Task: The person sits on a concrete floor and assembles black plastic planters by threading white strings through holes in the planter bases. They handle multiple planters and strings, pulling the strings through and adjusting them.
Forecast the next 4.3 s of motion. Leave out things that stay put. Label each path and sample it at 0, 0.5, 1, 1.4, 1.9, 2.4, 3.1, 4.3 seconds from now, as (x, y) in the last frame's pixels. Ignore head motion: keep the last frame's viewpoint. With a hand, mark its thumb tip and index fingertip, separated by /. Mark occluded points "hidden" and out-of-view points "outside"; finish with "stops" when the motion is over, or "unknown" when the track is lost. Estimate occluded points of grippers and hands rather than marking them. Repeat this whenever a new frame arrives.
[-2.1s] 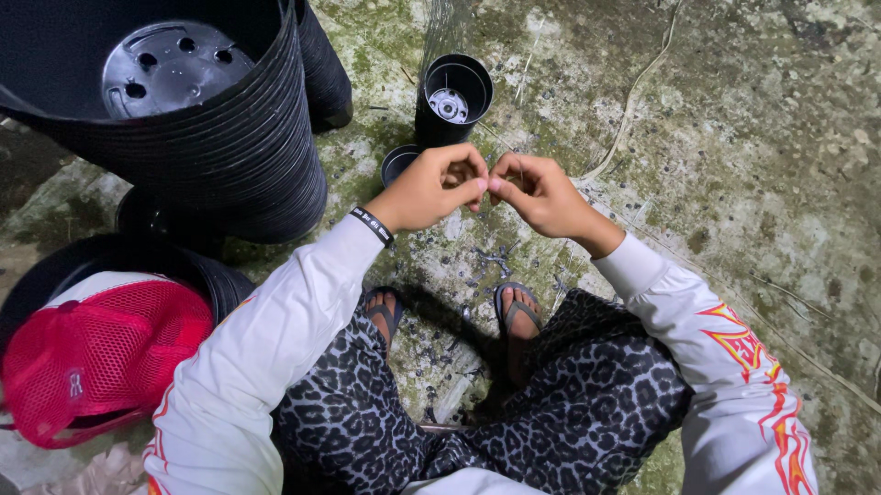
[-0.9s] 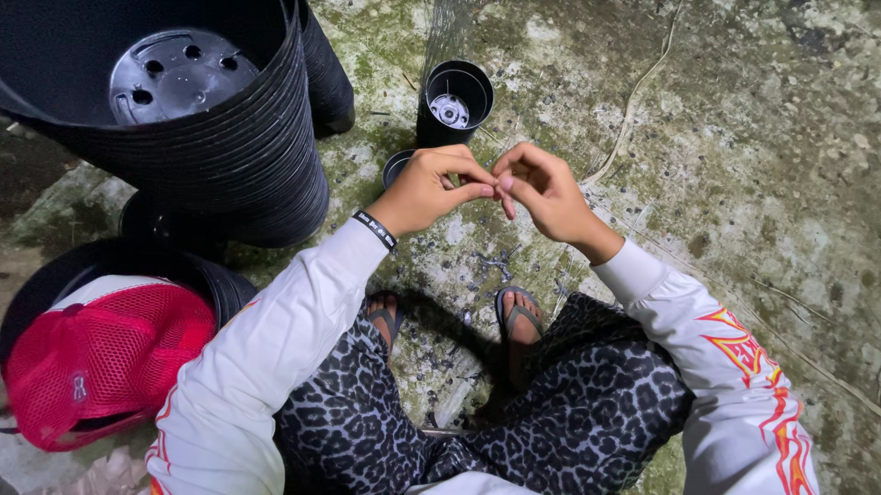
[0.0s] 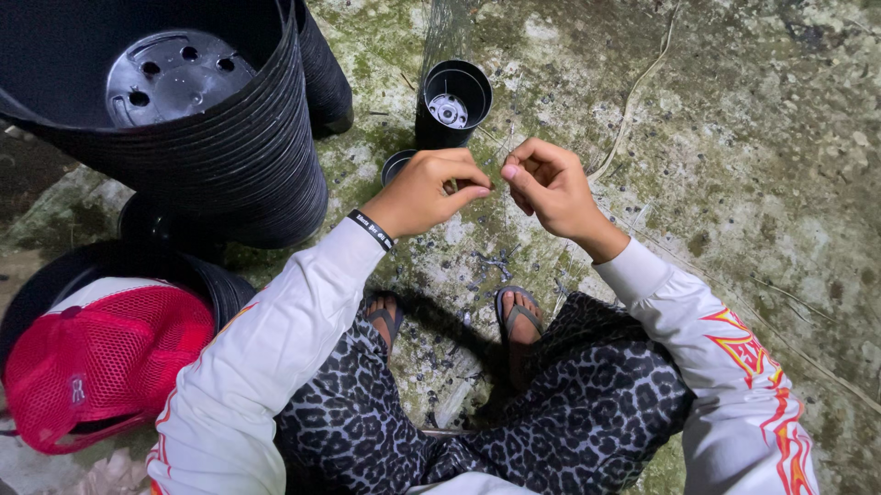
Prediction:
thin white strings: (498, 180) (496, 177) (495, 178) (493, 180) (493, 185) (485, 148) (466, 152) (465, 144)
left hand: (486, 193)/(485, 185) (495, 173)/(492, 168) (491, 172)/(484, 174) (490, 173)/(483, 171) (492, 174)/(488, 165) (454, 131)/(455, 132) (418, 93)/(421, 98) (408, 99)/(411, 118)
right hand: (508, 170)/(510, 174) (497, 183)/(498, 186) (498, 185)/(492, 192) (499, 185)/(491, 193) (487, 193)/(481, 199) (517, 173)/(515, 179) (524, 248)/(508, 251) (555, 218)/(575, 215)

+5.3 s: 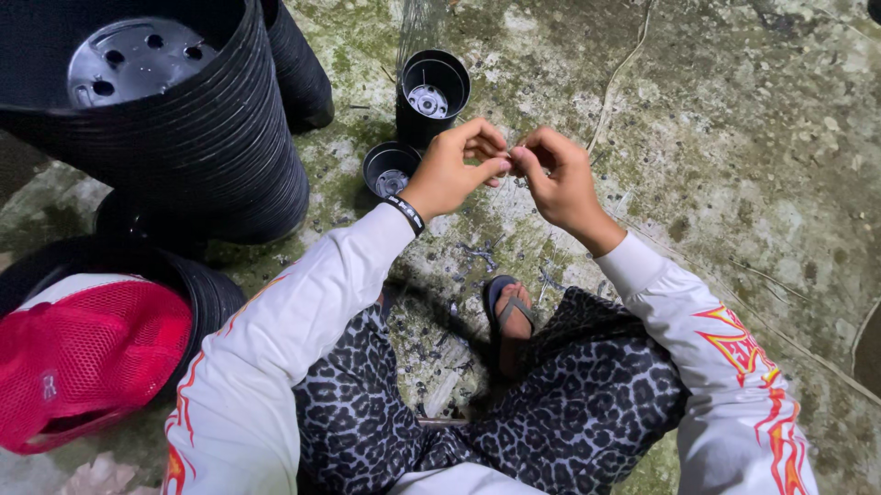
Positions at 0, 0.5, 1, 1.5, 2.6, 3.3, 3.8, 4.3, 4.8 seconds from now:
thin white strings: (511, 155) (556, 167) (569, 164) (575, 169) (572, 146) (570, 171) (546, 164) (503, 120) (538, 92)
small black plastic planter: (392, 173) (392, 173) (392, 173) (392, 173) (392, 173) (392, 173) (381, 123) (334, 221) hidden
left hand: (506, 163)/(503, 149) (471, 191)/(470, 212) (461, 184)/(451, 195) (455, 189)/(442, 210) (457, 174)/(434, 176) (413, 194)/(408, 190) (414, 191)/(415, 196) (422, 185)/(423, 184) (420, 185)/(432, 187)
right hand: (517, 150)/(521, 154) (614, 118)/(610, 134) (622, 120)/(616, 139) (654, 113)/(646, 132) (647, 121)/(648, 140) (594, 120)/(602, 138) (571, 119)/(580, 136) (540, 103)/(553, 121) (677, 15)/(662, 41)

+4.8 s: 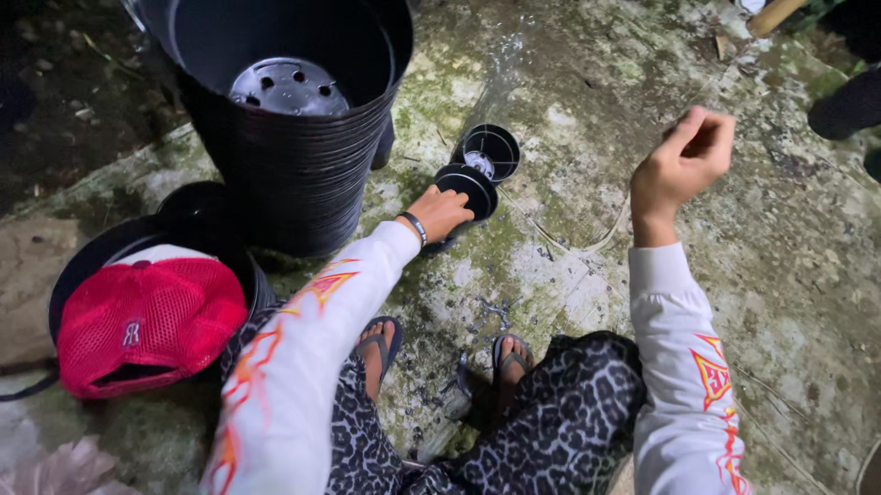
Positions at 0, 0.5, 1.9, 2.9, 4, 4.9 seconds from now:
thin white strings: (578, 151) (650, 116) (599, 140) (593, 146) (550, 121) (565, 238)
small black plastic planter: (465, 194) (524, 262) (489, 302) (494, 298) (485, 296) (485, 296)
left hand: (456, 218)/(466, 222) (472, 315)/(482, 314) (521, 340)/(522, 339) (444, 341)/(453, 339) (416, 288)/(442, 273) (438, 243)/(445, 241)
right hand: (699, 108)/(685, 127) (802, 73)/(769, 100) (744, 81)/(726, 105) (745, 79)/(727, 121) (756, 95)/(754, 110) (676, 153)/(640, 129)

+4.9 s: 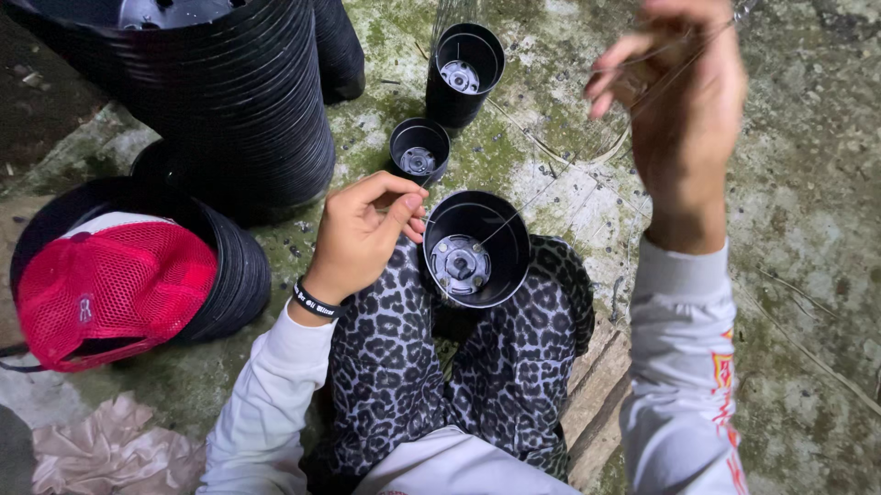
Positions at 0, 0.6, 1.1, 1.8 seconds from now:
thin white strings: (557, 176) (521, 178) (534, 188) (588, 140)
left hand: (416, 197)/(424, 194) (403, 188)/(412, 183) (442, 206)/(453, 201) (464, 208)/(477, 196)
right hand: (691, 51)/(644, 25) (553, 202)/(550, 205) (574, 244)/(576, 230) (593, 199)/(604, 186)

